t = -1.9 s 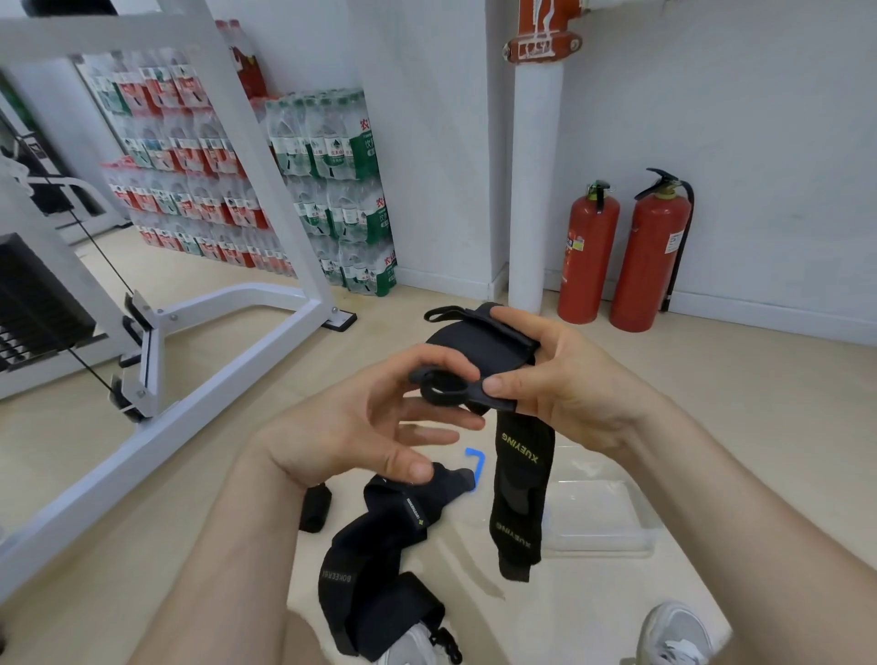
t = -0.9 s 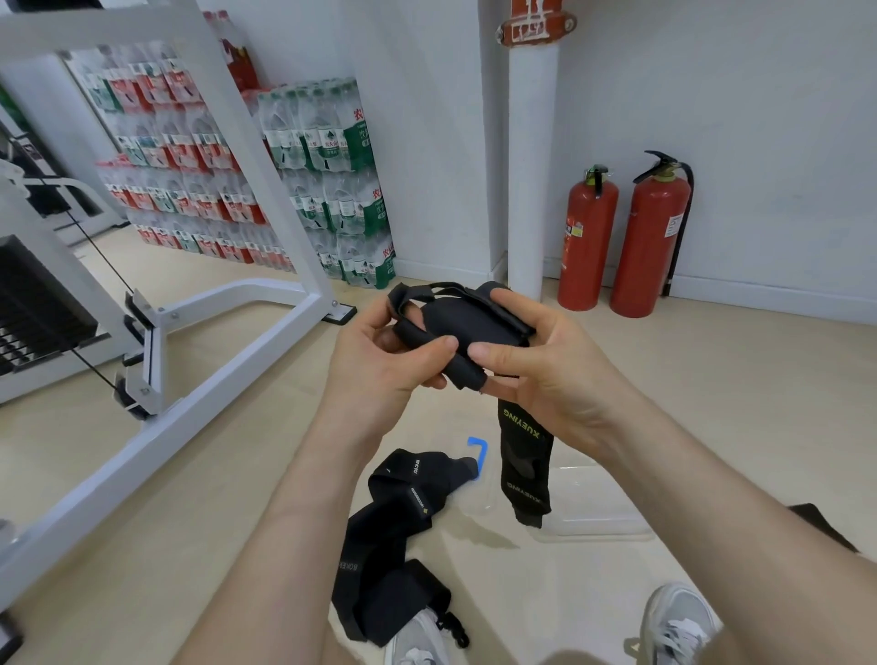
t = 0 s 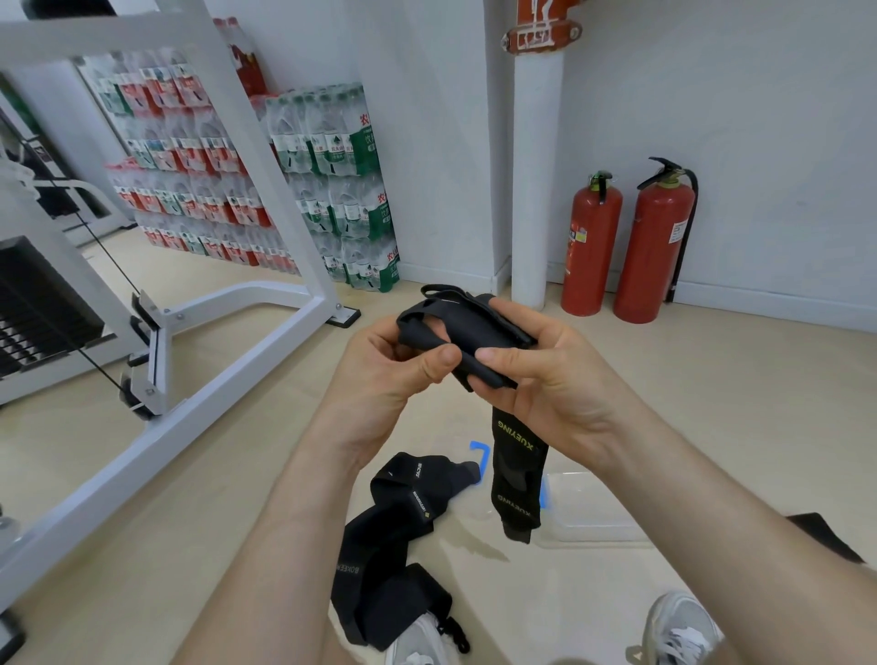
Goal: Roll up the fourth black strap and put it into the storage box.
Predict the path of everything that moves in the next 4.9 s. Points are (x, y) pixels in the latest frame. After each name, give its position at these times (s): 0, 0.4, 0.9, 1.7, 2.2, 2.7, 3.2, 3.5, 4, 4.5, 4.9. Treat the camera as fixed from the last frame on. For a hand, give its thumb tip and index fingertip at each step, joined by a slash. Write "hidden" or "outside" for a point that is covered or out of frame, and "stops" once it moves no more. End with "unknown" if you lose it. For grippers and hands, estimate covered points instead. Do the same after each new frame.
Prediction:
black wrist strap with yellow lettering: (476, 336) (483, 322) (491, 322) (484, 350) (485, 342) (499, 358) (499, 361) (497, 364) (491, 362) (492, 351) (491, 369)
left hand: (468, 356)/(451, 346) (463, 338)/(451, 333) (400, 319)/(380, 326) (471, 384)/(454, 365) (471, 362)/(439, 350) (416, 330)/(426, 332) (439, 393)/(462, 327) (468, 393)/(469, 352) (482, 391)/(476, 362) (490, 364)/(462, 343) (493, 347)/(487, 351)
right hand: (474, 363)/(465, 308) (473, 355)/(501, 287) (485, 354)/(512, 278) (483, 373)/(477, 308) (473, 385)/(485, 293) (501, 388)/(497, 300) (518, 396)/(489, 309) (518, 394)/(480, 314) (502, 391)/(466, 319) (509, 331)/(482, 314) (488, 344)/(482, 307)

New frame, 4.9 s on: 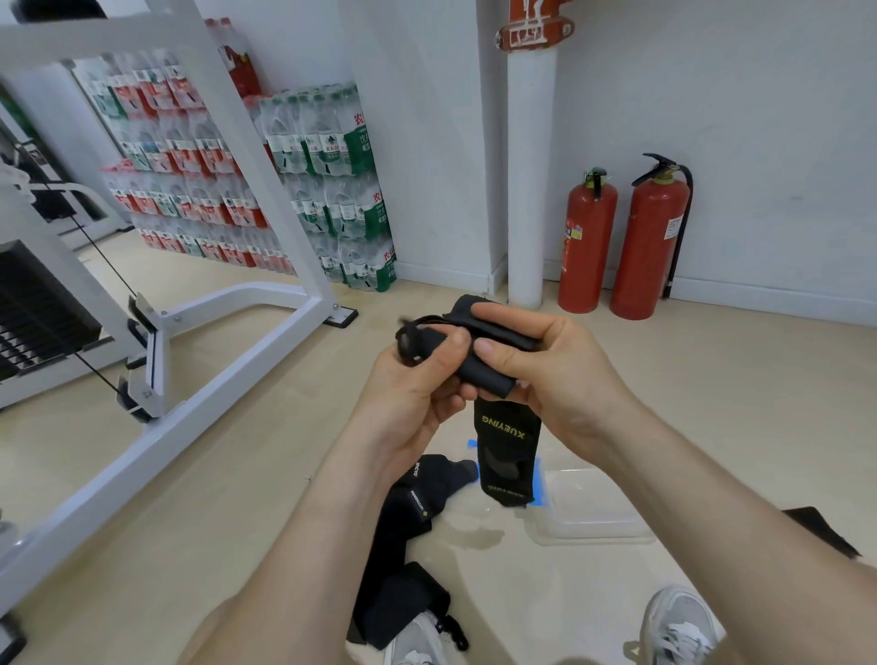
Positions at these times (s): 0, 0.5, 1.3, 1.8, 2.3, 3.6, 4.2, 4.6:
black wrist strap with yellow lettering: (480, 367) (483, 364) (494, 380) (479, 375) (490, 357) (477, 364) (512, 410) (494, 418)
left hand: (481, 346)/(475, 350) (475, 367)/(463, 351) (488, 364)/(473, 327) (471, 339)/(448, 324) (383, 332)/(351, 351) (456, 329)/(437, 355) (510, 382)/(505, 420) (503, 364)/(506, 342)
right hand: (477, 343)/(472, 306) (496, 316)/(463, 312) (496, 352)/(466, 330) (475, 358)/(458, 325) (493, 338)/(473, 320) (473, 330)/(472, 331) (479, 362)/(482, 326) (490, 389)/(476, 338)

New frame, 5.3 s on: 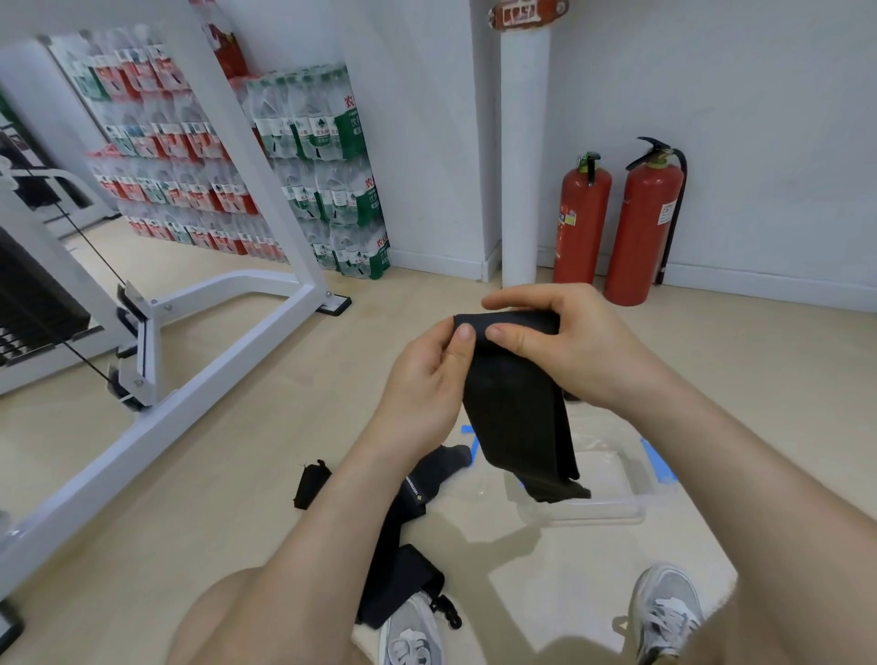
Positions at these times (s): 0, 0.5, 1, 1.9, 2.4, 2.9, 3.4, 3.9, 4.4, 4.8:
black wrist strap with yellow lettering: (511, 384) (487, 379) (492, 372) (475, 375) (488, 381) (473, 357) (471, 358) (472, 355) (473, 369) (481, 372)
left hand: (478, 317)/(498, 327) (455, 313)/(458, 297) (466, 323)/(476, 294) (471, 338)/(480, 301) (486, 326)/(490, 301) (451, 305)/(456, 281) (449, 302)/(451, 280) (447, 301)/(450, 280) (455, 308)/(454, 287) (477, 313)/(477, 289)
right hand: (485, 325)/(475, 301) (492, 334)/(485, 306) (496, 329)/(490, 318) (487, 313)/(478, 294) (493, 330)/(484, 303) (482, 304)/(473, 307) (503, 279)/(486, 287) (489, 294)/(482, 270) (483, 312)/(477, 289) (484, 332)/(476, 290)

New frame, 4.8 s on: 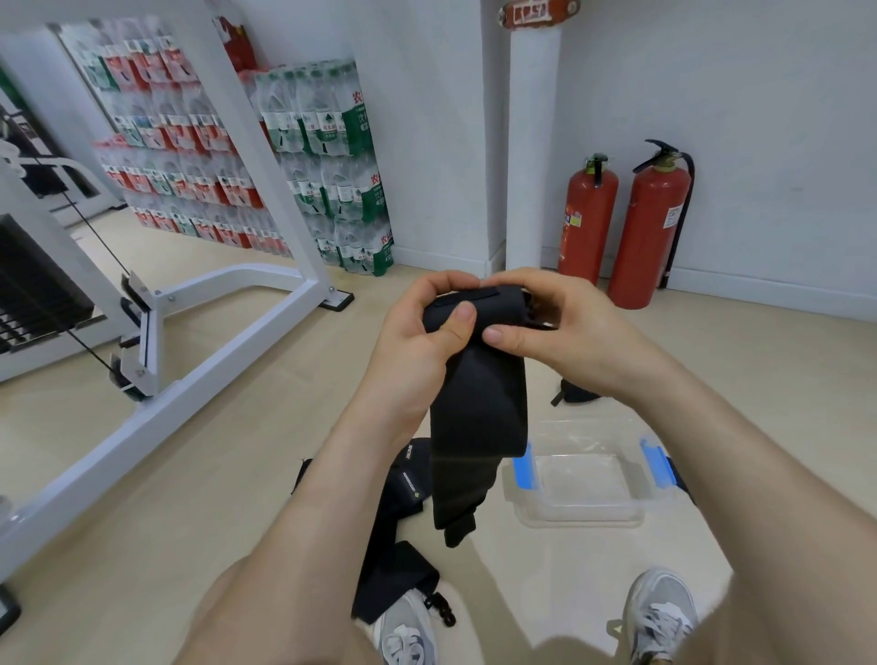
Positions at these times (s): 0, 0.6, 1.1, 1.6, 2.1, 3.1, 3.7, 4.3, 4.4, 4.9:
black wrist strap with yellow lettering: (481, 370) (482, 377) (498, 383) (493, 380) (504, 400) (514, 356) (541, 359) (534, 339) (530, 346) (543, 334)
left hand: (478, 311)/(479, 287) (481, 352)/(485, 299) (501, 334)/(497, 298) (507, 345)/(502, 299) (509, 377)/(520, 315) (506, 385)/(480, 335) (535, 419)/(520, 393) (514, 424)/(525, 381) (520, 428)/(533, 399) (542, 394)/(503, 410)
right hand: (485, 331)/(478, 289) (501, 346)/(487, 330) (501, 344)/(485, 315) (502, 337)/(492, 309) (510, 360)/(499, 337) (523, 355)/(512, 323) (547, 332)/(548, 297) (549, 308)/(553, 275) (547, 319)/(549, 285) (574, 310)/(584, 274)

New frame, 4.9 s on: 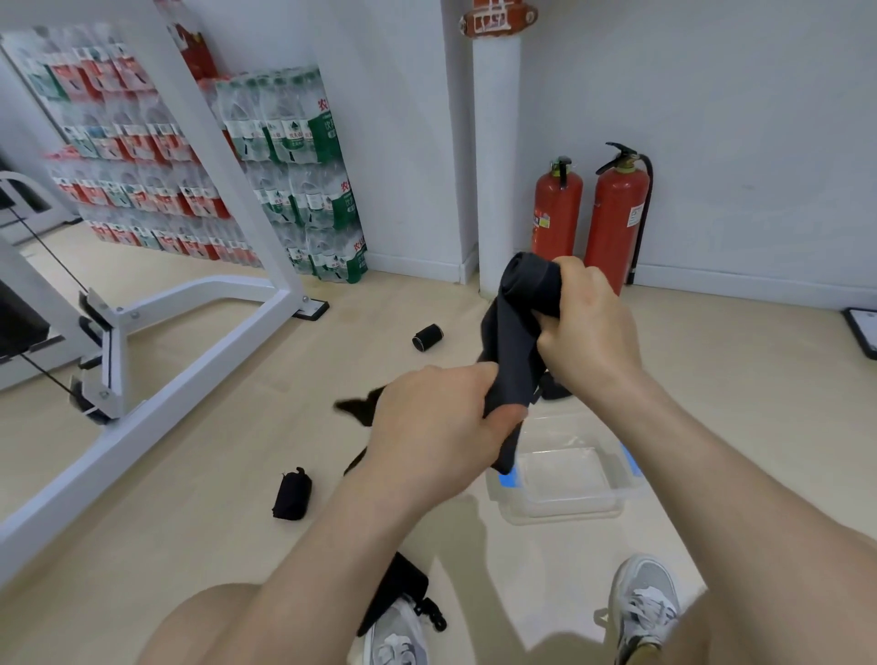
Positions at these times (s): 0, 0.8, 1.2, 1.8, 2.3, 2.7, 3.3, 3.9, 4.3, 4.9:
black wrist strap with yellow lettering: (517, 333) (486, 356) (489, 353) (472, 354) (470, 383) (460, 360) (452, 363) (463, 358) (465, 361) (448, 353)
left hand: (518, 392)/(482, 409) (418, 464)/(416, 445) (498, 391)/(496, 352) (468, 390)/(468, 371) (494, 341)/(472, 329) (427, 292)/(421, 301) (413, 304)/(416, 300) (450, 314)/(437, 304) (457, 341)/(438, 296) (441, 321)/(417, 297)
right hand: (545, 309)/(552, 273) (511, 339)/(499, 306) (505, 353)/(487, 316) (499, 336)/(489, 302) (474, 381)/(466, 332) (461, 335)/(447, 326) (455, 318)/(445, 323) (459, 297)/(439, 334) (468, 302)/(464, 320) (453, 312)/(469, 302)

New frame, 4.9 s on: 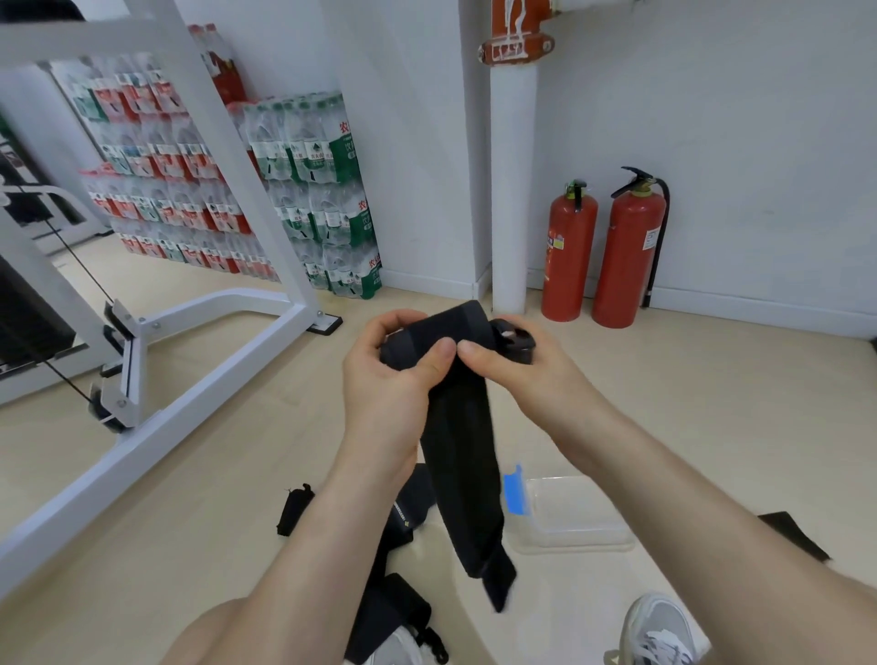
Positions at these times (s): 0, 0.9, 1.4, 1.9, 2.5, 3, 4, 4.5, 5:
black wrist strap with yellow lettering: (455, 377) (506, 373) (494, 364) (497, 391) (498, 383) (481, 380) (470, 390) stops
left hand: (449, 345)/(426, 320) (486, 363)/(483, 360) (493, 389)/(476, 349) (514, 412)/(505, 385) (508, 417)/(488, 359) (470, 405)/(455, 337) (461, 372)/(469, 344) (478, 361)/(462, 350) (497, 350)/(475, 364)
right hand: (460, 336)/(478, 325) (498, 346)/(479, 334) (506, 315)/(476, 327) (490, 344)/(472, 371) (498, 290)/(480, 343) (505, 280)/(455, 330) (489, 301)/(458, 372) (448, 351)/(453, 360) (481, 319)/(501, 343)

